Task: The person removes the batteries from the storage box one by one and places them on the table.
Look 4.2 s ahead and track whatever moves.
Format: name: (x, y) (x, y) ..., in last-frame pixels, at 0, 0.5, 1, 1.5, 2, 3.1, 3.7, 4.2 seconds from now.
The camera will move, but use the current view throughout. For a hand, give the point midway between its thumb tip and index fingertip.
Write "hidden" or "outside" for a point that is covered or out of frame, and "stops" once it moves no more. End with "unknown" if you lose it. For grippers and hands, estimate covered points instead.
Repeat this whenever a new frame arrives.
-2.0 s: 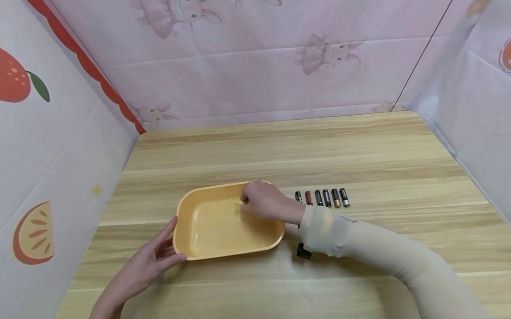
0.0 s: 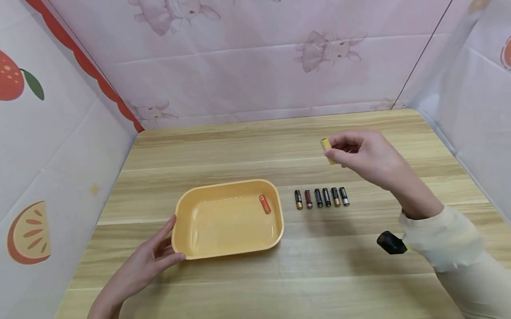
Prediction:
yellow battery: (328, 150) (349, 150) (362, 151) (369, 157) (365, 175) (352, 195) stops
right hand: (321, 153) (343, 152) (355, 150) (362, 157) (357, 173) (347, 194) (347, 192) (346, 187)

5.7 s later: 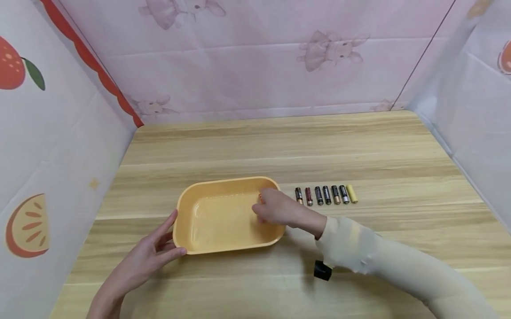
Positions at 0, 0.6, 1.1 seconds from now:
right hand: (255, 208) (255, 206) (229, 210)

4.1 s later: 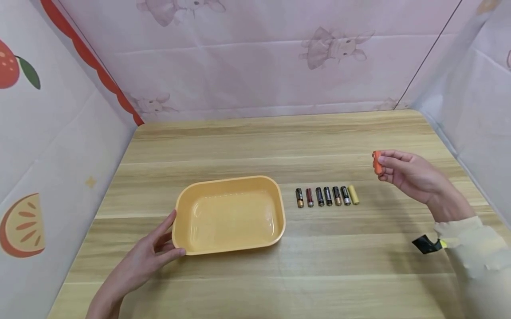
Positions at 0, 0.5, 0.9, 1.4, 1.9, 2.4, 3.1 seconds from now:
orange battery: (378, 162) (373, 175) (367, 188) (363, 192) stops
right hand: (372, 160) (367, 174) (358, 186) (355, 190) stops

